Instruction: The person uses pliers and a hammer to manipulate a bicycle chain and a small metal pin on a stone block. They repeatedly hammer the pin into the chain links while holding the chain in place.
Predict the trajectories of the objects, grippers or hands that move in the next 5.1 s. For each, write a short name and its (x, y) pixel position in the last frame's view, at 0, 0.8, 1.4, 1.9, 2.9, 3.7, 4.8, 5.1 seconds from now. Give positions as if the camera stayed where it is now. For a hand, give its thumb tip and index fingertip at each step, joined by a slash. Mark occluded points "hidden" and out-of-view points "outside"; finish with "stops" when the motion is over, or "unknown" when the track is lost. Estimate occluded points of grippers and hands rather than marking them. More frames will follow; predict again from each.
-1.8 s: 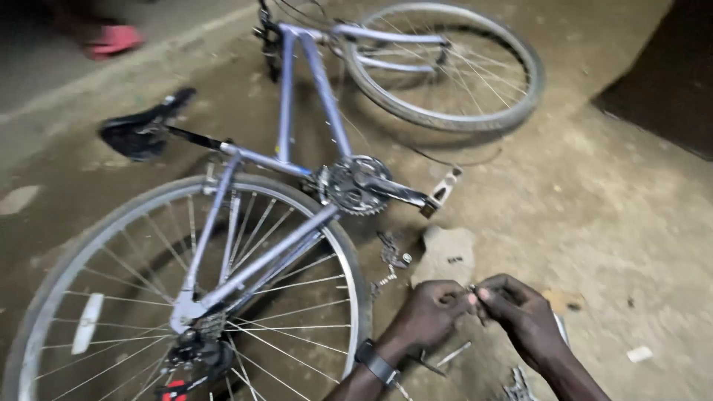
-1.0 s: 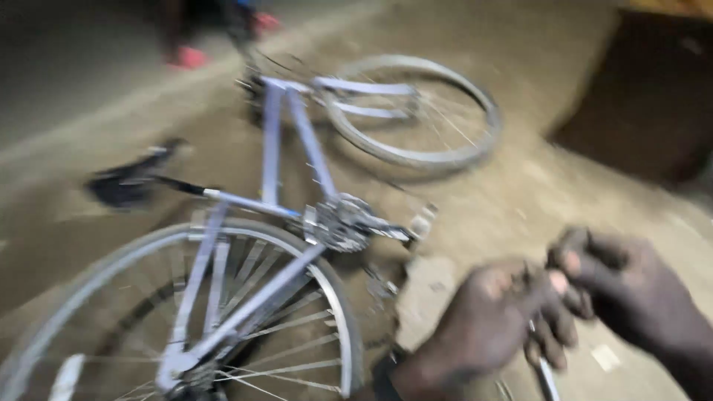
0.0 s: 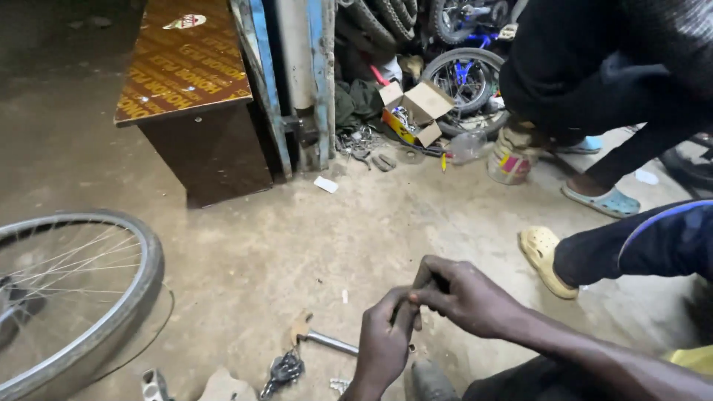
bicycle chain: (412, 317) (388, 330) (376, 335) (356, 338) (363, 322) (374, 350) (368, 345) (373, 369)
left hand: (411, 304)/(426, 300) (380, 329)/(390, 334) (374, 318)/(383, 328) (355, 322)/(363, 319) (374, 318)/(375, 301) (377, 319)/(375, 312) (366, 312)/(367, 316) (379, 300)/(375, 307)
right hand: (416, 298)/(421, 301) (380, 313)/(394, 321) (379, 304)/(393, 326) (361, 304)/(370, 321) (378, 290)/(389, 310) (379, 304)/(396, 320) (368, 298)/(388, 315) (381, 289)/(389, 307)

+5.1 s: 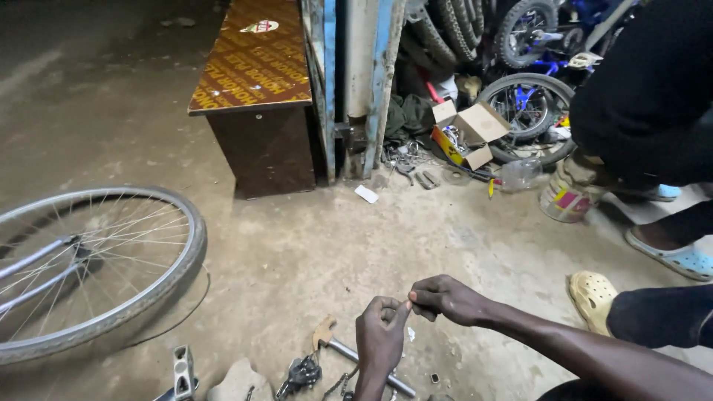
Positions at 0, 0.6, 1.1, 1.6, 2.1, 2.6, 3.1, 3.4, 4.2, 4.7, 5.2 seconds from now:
bicycle chain: (394, 373) (395, 390) (390, 390) (389, 302) (394, 322) (400, 352) outside outside outside outside outside
orange-handled pliers: hidden hidden hidden (598, 205) (562, 248) (485, 207) (379, 333) (351, 346) (355, 389) outside outside
left hand: (408, 306)/(404, 312) (410, 298)/(410, 300) (403, 306)/(409, 295) (385, 309)/(387, 303) (389, 328)/(389, 324) (385, 321)/(389, 313) (342, 309)/(345, 289) (321, 321)/(333, 309) outside outside outside
right hand: (412, 295)/(418, 315) (492, 210)/(508, 178) (406, 297)/(417, 304) (663, 218)/(655, 213) (544, 256)/(542, 241) (475, 193)/(486, 165) (388, 308)/(371, 290) (374, 392)/(356, 380) outside outside outside

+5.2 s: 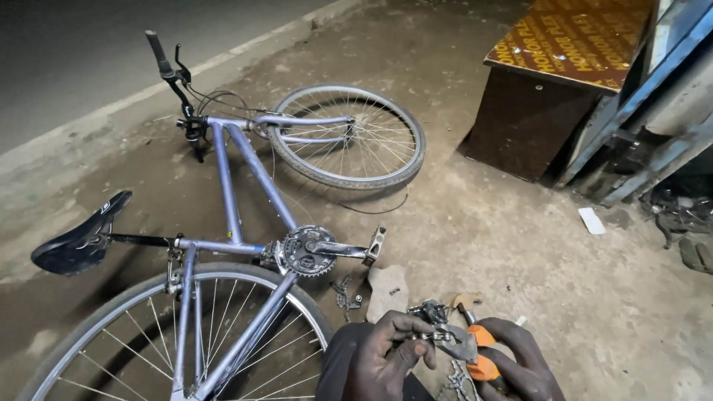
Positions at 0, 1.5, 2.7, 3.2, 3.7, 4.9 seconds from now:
bicycle chain: (432, 336) (411, 341) (405, 320) (409, 326) (414, 332) (478, 389)
orange-handled pliers: (479, 352) (479, 351) (499, 341) (490, 350) (488, 347) (502, 359)
left hand: (421, 340)/(427, 333) (410, 350)/(421, 333) (402, 326)/(411, 313) unknown
right hand: (480, 382)/(468, 355) (481, 382)/(483, 361) (512, 363)/(524, 355) (515, 355)/(517, 354) (499, 366)/(515, 358) (519, 383)/(517, 355)

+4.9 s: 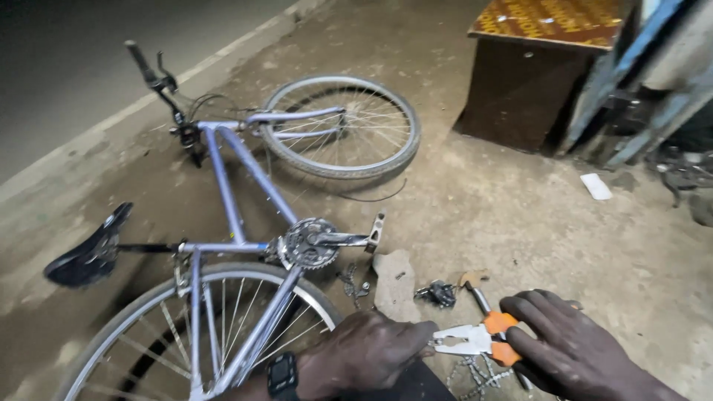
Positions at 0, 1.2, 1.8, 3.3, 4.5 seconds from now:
bicycle chain: (468, 373) (469, 382) (464, 383) (470, 381) (368, 377)
orange-handled pliers: (497, 339) (504, 346) (504, 349) (514, 340) (419, 349)
left hand: (422, 347)/(415, 339) (420, 356)/(442, 326) (429, 361)/(448, 338) (452, 358)/(459, 329) (356, 357)/(367, 352)
right hand: (515, 361)/(510, 333) (521, 362)/(514, 339) (512, 371)/(509, 340) (524, 367)/(524, 337) (436, 365)/(433, 354)

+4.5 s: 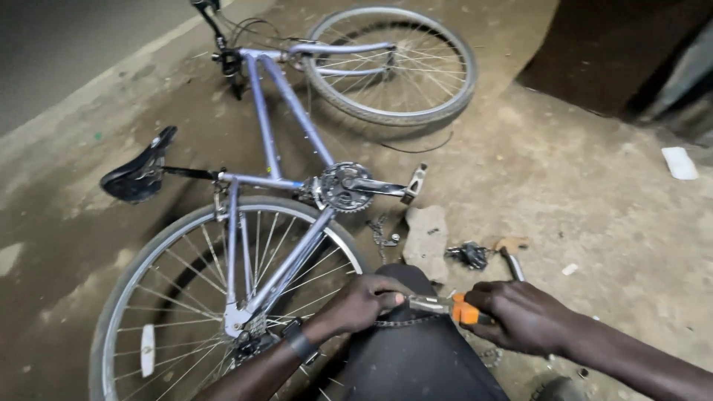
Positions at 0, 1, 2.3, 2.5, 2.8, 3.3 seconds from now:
bicycle chain: (407, 322) (396, 312) (383, 358) stops
orange-handled pliers: (461, 309) (440, 254) (425, 311) (426, 312) (429, 313) (431, 316)
left hand: (398, 301)/(410, 299) (358, 232)/(367, 230) (370, 275)/(370, 260) (372, 276)/(374, 261) (372, 276)/(378, 264) (374, 274)/(380, 258)
right hand: (477, 327)/(476, 316) (444, 269)/(444, 262) (438, 326)/(426, 309) (442, 326)/(428, 313) (437, 328)/(430, 317) (442, 333)/(433, 310)

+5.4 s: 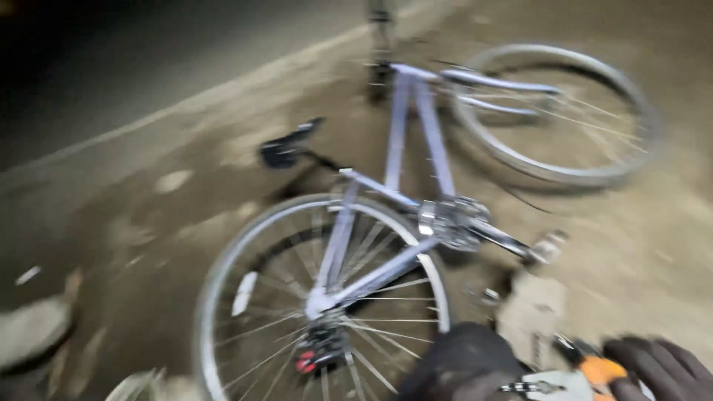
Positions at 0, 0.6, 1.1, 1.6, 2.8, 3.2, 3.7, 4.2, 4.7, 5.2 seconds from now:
bicycle chain: hidden hidden (545, 396) outside (545, 339) (543, 337) (538, 336) (557, 333) stops
orange-handled pliers: (596, 379) (608, 361) (616, 348) (589, 382) outside stops

